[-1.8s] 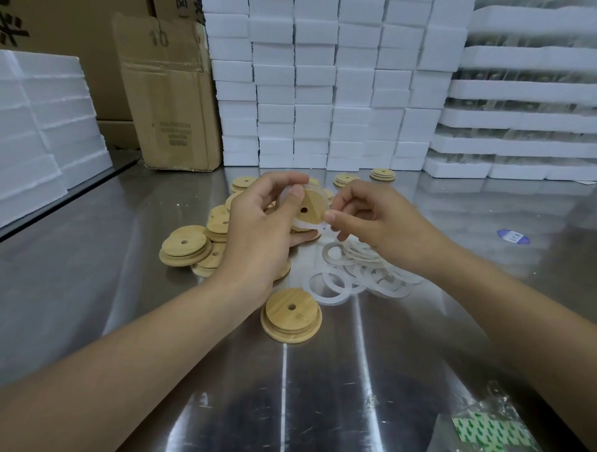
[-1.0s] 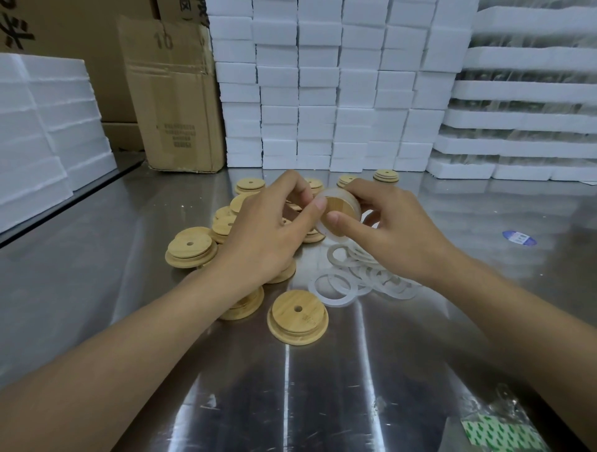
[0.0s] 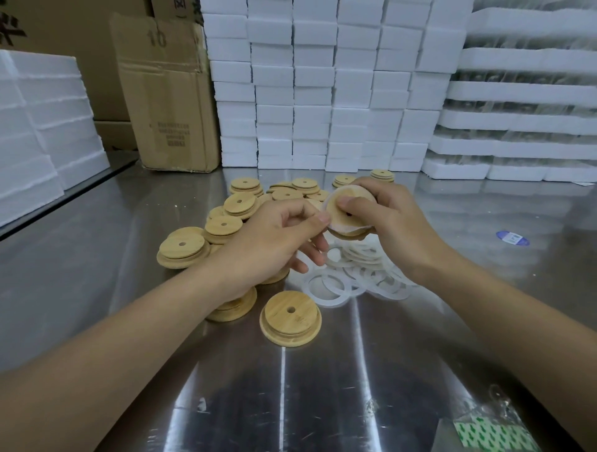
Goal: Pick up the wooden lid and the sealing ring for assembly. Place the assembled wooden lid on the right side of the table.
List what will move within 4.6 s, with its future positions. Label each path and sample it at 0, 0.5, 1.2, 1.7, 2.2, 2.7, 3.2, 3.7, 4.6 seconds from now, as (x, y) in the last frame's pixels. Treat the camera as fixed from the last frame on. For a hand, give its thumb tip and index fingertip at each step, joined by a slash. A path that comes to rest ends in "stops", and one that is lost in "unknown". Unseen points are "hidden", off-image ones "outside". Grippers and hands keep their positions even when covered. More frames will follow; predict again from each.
round wooden lid with hole: (351, 212) (367, 209) (343, 213) (343, 210) (341, 209) (368, 183) (423, 222) (367, 180) (367, 180)
translucent white sealing ring: (349, 209) (364, 208) (339, 213) (339, 210) (339, 211) (367, 185) (422, 222) (368, 181) (368, 181)
left hand: (324, 214)/(324, 236) (333, 217)/(336, 244) (334, 234)/(338, 254) (329, 224)/(338, 243) (320, 213)/(322, 234) (346, 239)/(329, 259) (342, 228)/(337, 249) (342, 227)/(337, 251) (286, 232)/(283, 222)
right hand: (341, 199)/(337, 210) (347, 183)/(348, 210) (332, 187)/(346, 217) (354, 185)/(338, 203) (335, 194)/(326, 216) (369, 163)/(358, 186) (423, 205)/(435, 213) (413, 219)/(405, 195) (398, 209)/(390, 209)

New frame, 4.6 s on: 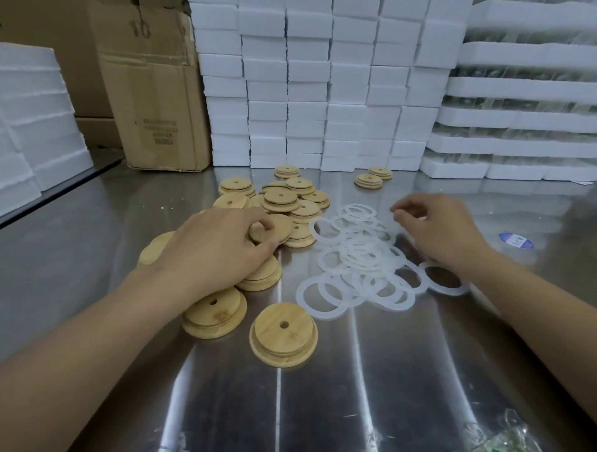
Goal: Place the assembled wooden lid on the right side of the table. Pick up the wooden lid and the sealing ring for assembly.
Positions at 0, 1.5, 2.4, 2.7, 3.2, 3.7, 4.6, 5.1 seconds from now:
round wooden lid with hole: (271, 228) (294, 213) (306, 215) (306, 225) (344, 275) (344, 275) (314, 250) (314, 251)
translucent white sealing ring: hidden (303, 199) (294, 233) (294, 233) (294, 231) (317, 216) (327, 220) (335, 246)
left hand: (280, 237)/(276, 226) (311, 201)/(291, 197) (299, 219)/(310, 188) (310, 218)/(312, 196) (305, 234)/(320, 214) (355, 296)/(359, 187) (309, 237)/(304, 218) (303, 239)/(311, 226)
right hand: (398, 211)/(389, 210) (319, 220)/(309, 216) (317, 210)/(327, 200) (317, 220)/(324, 224) (311, 238)/(316, 236) (335, 214)/(338, 216) (344, 223)/(348, 231) (344, 232)/(346, 242)

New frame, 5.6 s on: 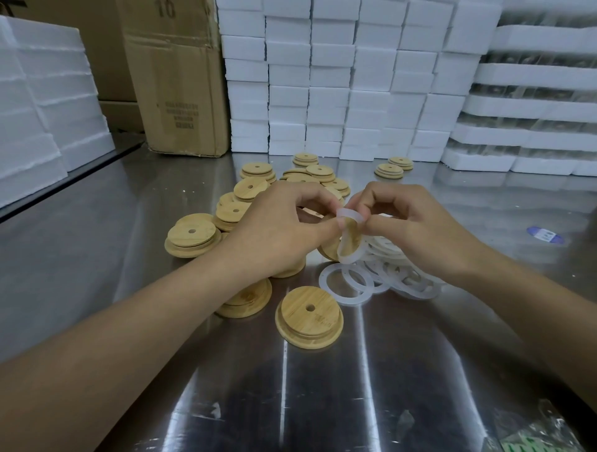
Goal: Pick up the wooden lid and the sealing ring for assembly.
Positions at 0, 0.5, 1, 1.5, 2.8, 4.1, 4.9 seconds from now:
round wooden lid with hole: (340, 240) (343, 237) (344, 240) (344, 240) (343, 240) (349, 240) (359, 208)
translucent white sealing ring: (352, 236) (342, 231) (344, 235) (344, 239) (344, 238) (348, 242) (358, 206)
left hand: (348, 220)/(342, 217) (336, 217)/(333, 220) (335, 227)/(327, 223) (337, 231)/(326, 230) (338, 232)/(321, 236) (343, 235)/(330, 237) (338, 213)/(326, 217)
right hand: (354, 216)/(361, 224) (360, 220)/(363, 222) (366, 224)/(368, 227) (366, 228)/(369, 231) (369, 229)/(370, 233) (353, 231)/(348, 215) (369, 189)/(357, 186)

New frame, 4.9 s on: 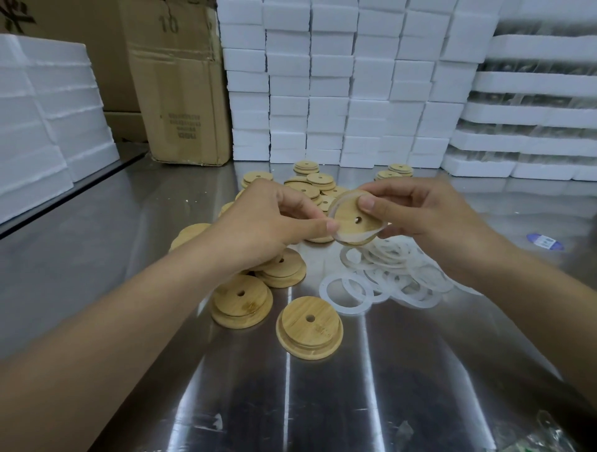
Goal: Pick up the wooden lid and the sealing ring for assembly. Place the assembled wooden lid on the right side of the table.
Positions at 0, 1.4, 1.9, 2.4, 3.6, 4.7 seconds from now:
round wooden lid with hole: (357, 219) (371, 231) (395, 211) (385, 202) (461, 222) (411, 179)
translucent white sealing ring: (356, 217) (370, 232) (393, 215) (383, 204) (461, 222) (411, 179)
left hand: (337, 224)/(325, 228) (339, 235)/(332, 256) (345, 219)/(337, 246) (340, 211)/(333, 232) (314, 187)/(315, 210) (317, 246)/(320, 222)
right hand: (367, 200)/(356, 197) (349, 212)/(343, 222) (366, 175)/(353, 206) (360, 180)/(350, 194) (466, 209)/(466, 215) (426, 223)/(408, 216)

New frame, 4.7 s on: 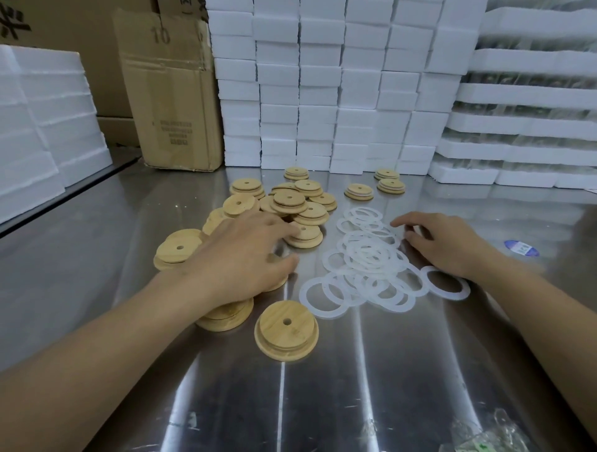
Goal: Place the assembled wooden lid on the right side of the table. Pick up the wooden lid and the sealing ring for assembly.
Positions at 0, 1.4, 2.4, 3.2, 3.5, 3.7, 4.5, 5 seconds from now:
round wooden lid with hole: hidden (290, 200) (313, 251) (309, 253) (309, 252) (308, 252) (324, 255) (320, 252)
translucent white sealing ring: hidden (355, 210) (324, 246) (310, 251) (310, 253) (309, 253) (323, 254) (324, 251)
left hand: (299, 252)/(304, 228) (278, 174)/(292, 197) (318, 241)/(319, 250) (303, 241)/(321, 236) (302, 241)/(317, 237) (302, 240)/(317, 238) (316, 250)/(328, 235) (314, 250)/(318, 236)
right hand: (408, 229)/(391, 223) (348, 210)/(343, 186) (326, 223)/(325, 224) (328, 236)/(328, 242) (332, 248)/(337, 257) (333, 254)/(336, 261) (331, 238)/(332, 244) (344, 243)/(347, 245)

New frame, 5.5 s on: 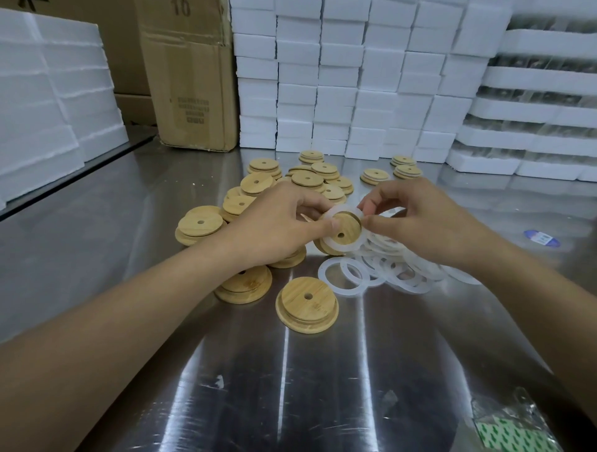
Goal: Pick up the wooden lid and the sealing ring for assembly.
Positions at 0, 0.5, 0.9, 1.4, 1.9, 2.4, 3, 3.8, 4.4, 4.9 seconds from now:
round wooden lid with hole: (340, 233) (337, 234) (335, 234) (336, 233) (345, 236) (348, 232) (346, 224) (349, 202) (353, 201) (359, 190)
translucent white sealing ring: (344, 228) (341, 232) (337, 234) (338, 232) (347, 236) (347, 233) (345, 224) (345, 206) (352, 201) (358, 193)
left hand: (336, 223)/(343, 215) (332, 220)/(330, 215) (328, 221)/(321, 221) (322, 234)/(313, 229) (337, 234)/(328, 229) (328, 237)/(319, 239) (325, 231)/(320, 239) (324, 229)/(324, 235) (337, 207)/(325, 231) (338, 192)/(332, 214)
right hand: (362, 221)/(365, 225) (360, 228)/(365, 232) (363, 236)/(366, 241) (360, 236)/(364, 242) (343, 224)/(336, 210) (349, 220)/(344, 212) (355, 215)/(350, 209) (363, 194)/(355, 201) (352, 203)/(352, 196) (366, 184)/(350, 186)

